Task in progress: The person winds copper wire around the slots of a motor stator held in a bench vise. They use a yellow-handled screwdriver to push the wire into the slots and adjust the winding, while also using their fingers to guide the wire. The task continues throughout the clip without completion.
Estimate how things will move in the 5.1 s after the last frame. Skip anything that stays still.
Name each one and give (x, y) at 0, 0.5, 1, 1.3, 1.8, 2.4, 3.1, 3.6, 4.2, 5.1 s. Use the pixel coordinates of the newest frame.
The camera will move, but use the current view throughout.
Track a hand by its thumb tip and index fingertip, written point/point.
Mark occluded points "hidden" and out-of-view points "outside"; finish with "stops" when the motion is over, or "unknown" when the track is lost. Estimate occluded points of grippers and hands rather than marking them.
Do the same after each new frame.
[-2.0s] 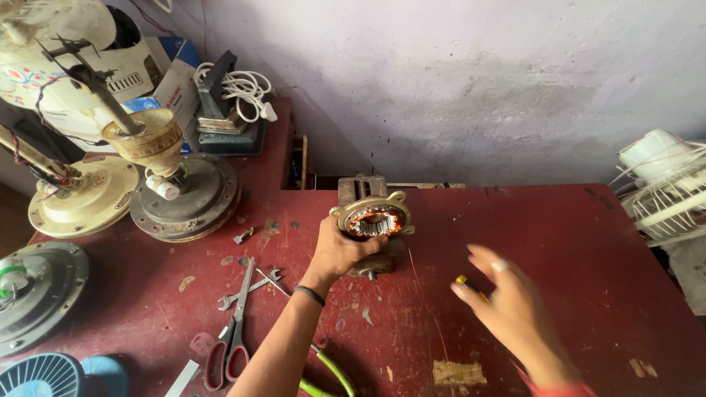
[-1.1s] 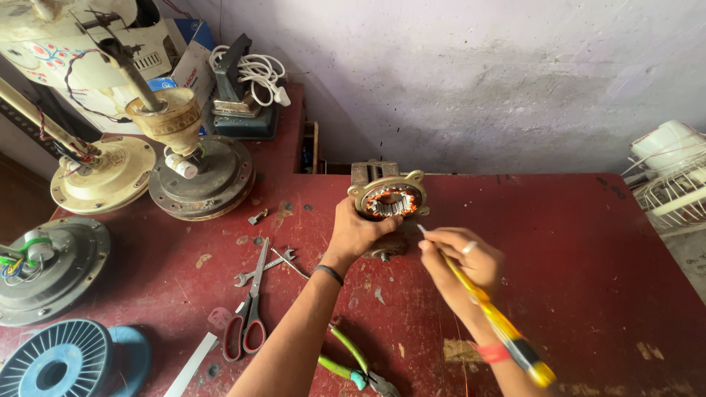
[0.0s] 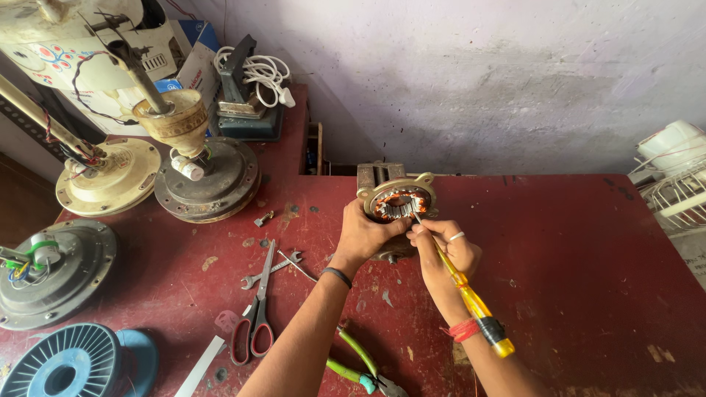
yellow-handled screwdriver: (460, 281) (462, 281) (445, 288) (445, 288) (449, 288) (451, 288) (450, 287) (437, 288) (446, 292) (445, 291)

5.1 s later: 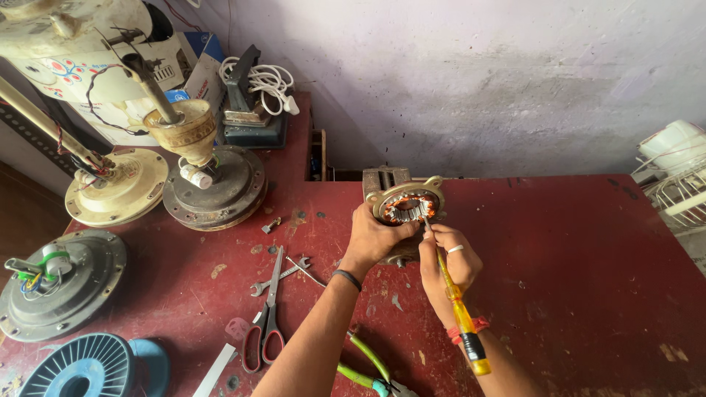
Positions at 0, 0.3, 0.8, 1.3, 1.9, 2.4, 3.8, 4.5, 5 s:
yellow-handled screwdriver: (453, 292) (449, 289) (449, 284) (451, 283) (430, 334) (420, 332) stops
right hand: (429, 232)/(432, 234) (427, 231)/(430, 234) (425, 224)/(430, 228) (422, 224)/(428, 228) (440, 260)/(433, 260) (447, 211)/(438, 177) (430, 224)/(441, 193) (426, 220)/(443, 199) (428, 218)/(447, 191)

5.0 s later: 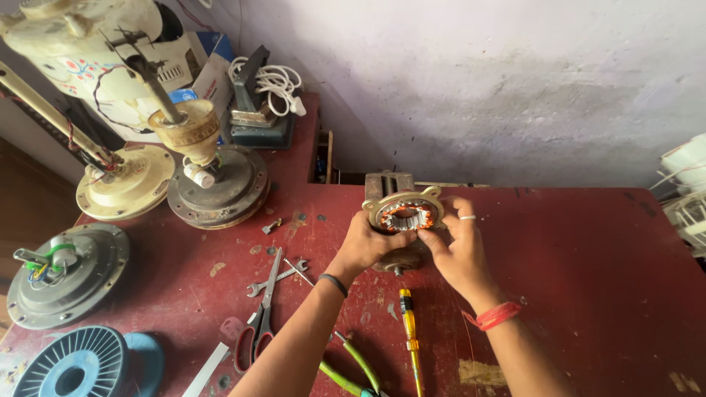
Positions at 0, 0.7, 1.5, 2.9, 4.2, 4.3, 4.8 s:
thin copper wire strand: (461, 320) (445, 311) (439, 285) (422, 224) (416, 235) stops
left hand: (414, 237)/(412, 219) (430, 298)/(440, 268) (428, 267)/(427, 259) (380, 178)/(394, 199) (366, 201)/(379, 208) (365, 202)/(381, 205) (372, 250)/(374, 250)
right hand: (423, 230)/(443, 203) (443, 317)/(441, 313) (451, 294)/(449, 286) (422, 223)/(426, 225) (415, 238)/(419, 235) (416, 237)/(420, 235) (421, 235)/(423, 233)

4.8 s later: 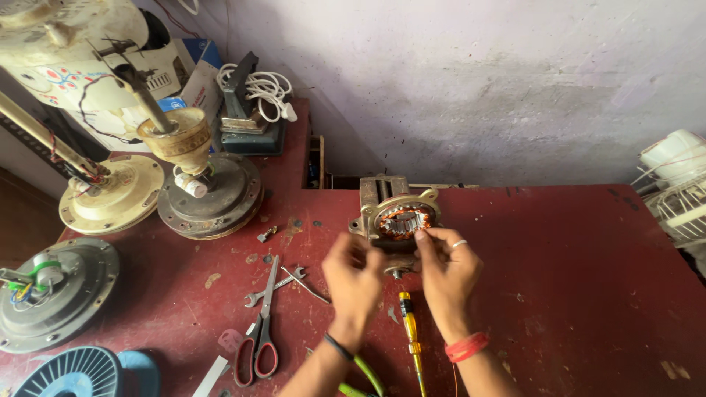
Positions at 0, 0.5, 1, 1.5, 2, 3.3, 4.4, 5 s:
thin copper wire strand: (419, 233) (423, 247) (415, 254) (418, 241) (417, 240) (415, 236) stops
left hand: (372, 251)/(373, 251) (420, 245)/(414, 238) (407, 248)/(404, 250) (409, 246)/(407, 248) (409, 239)/(404, 242) (373, 179)/(390, 200) (371, 187)/(397, 202) (373, 200)/(398, 203)
right hand: (420, 234)/(421, 232) (435, 265)/(430, 266) (425, 265)/(421, 263) (435, 233)/(423, 242) (427, 241)/(423, 237) (418, 237)/(424, 232) stops

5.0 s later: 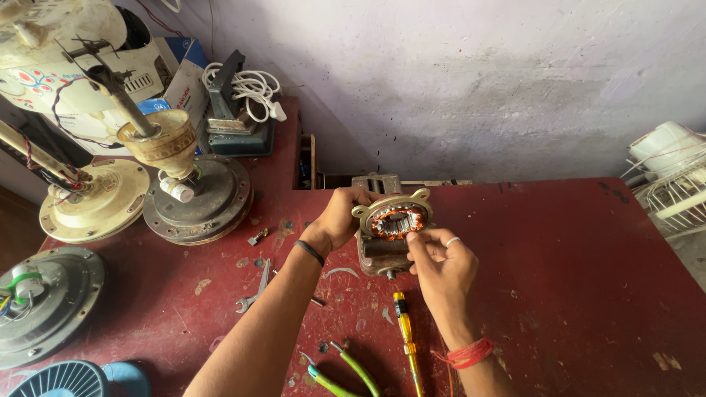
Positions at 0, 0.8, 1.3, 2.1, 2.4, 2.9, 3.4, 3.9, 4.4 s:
thin copper wire strand: (413, 234) (412, 235) (411, 235) (428, 245) (426, 248) (417, 236) (417, 232) (422, 244) (422, 246)
left hand: (365, 201)/(391, 203) (384, 246)/(387, 229) (403, 240)/(400, 218) (404, 244)/(399, 214) (405, 240)/(394, 214) (405, 242)/(399, 208) stops
right hand: (412, 237)/(413, 235) (413, 237)/(415, 232) (413, 238)/(416, 231) (433, 252)/(434, 246) (430, 258)/(432, 254) (415, 245)/(421, 236) (419, 231)/(420, 236) (424, 247)/(425, 255) (424, 250)/(425, 258)

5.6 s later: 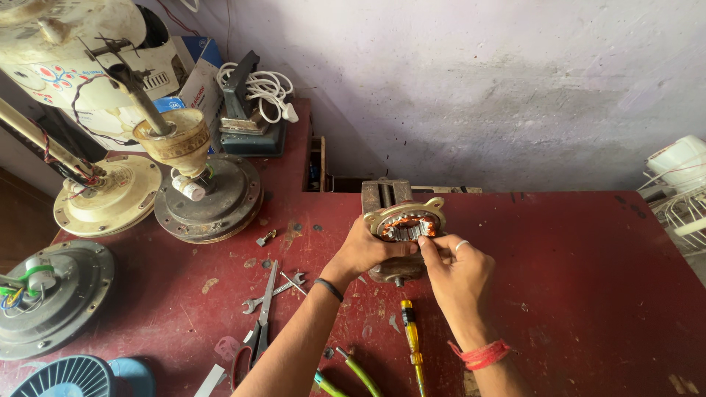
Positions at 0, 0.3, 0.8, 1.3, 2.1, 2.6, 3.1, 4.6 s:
thin copper wire strand: (422, 237) (429, 243) (425, 235) (466, 301) stops
right hand: (424, 239)/(428, 241) (433, 244)/(435, 249) (427, 239)/(438, 235) (432, 250)/(454, 192) (427, 240)/(436, 210) (424, 242)/(434, 214) (428, 242)/(433, 215) (438, 312)/(449, 296)

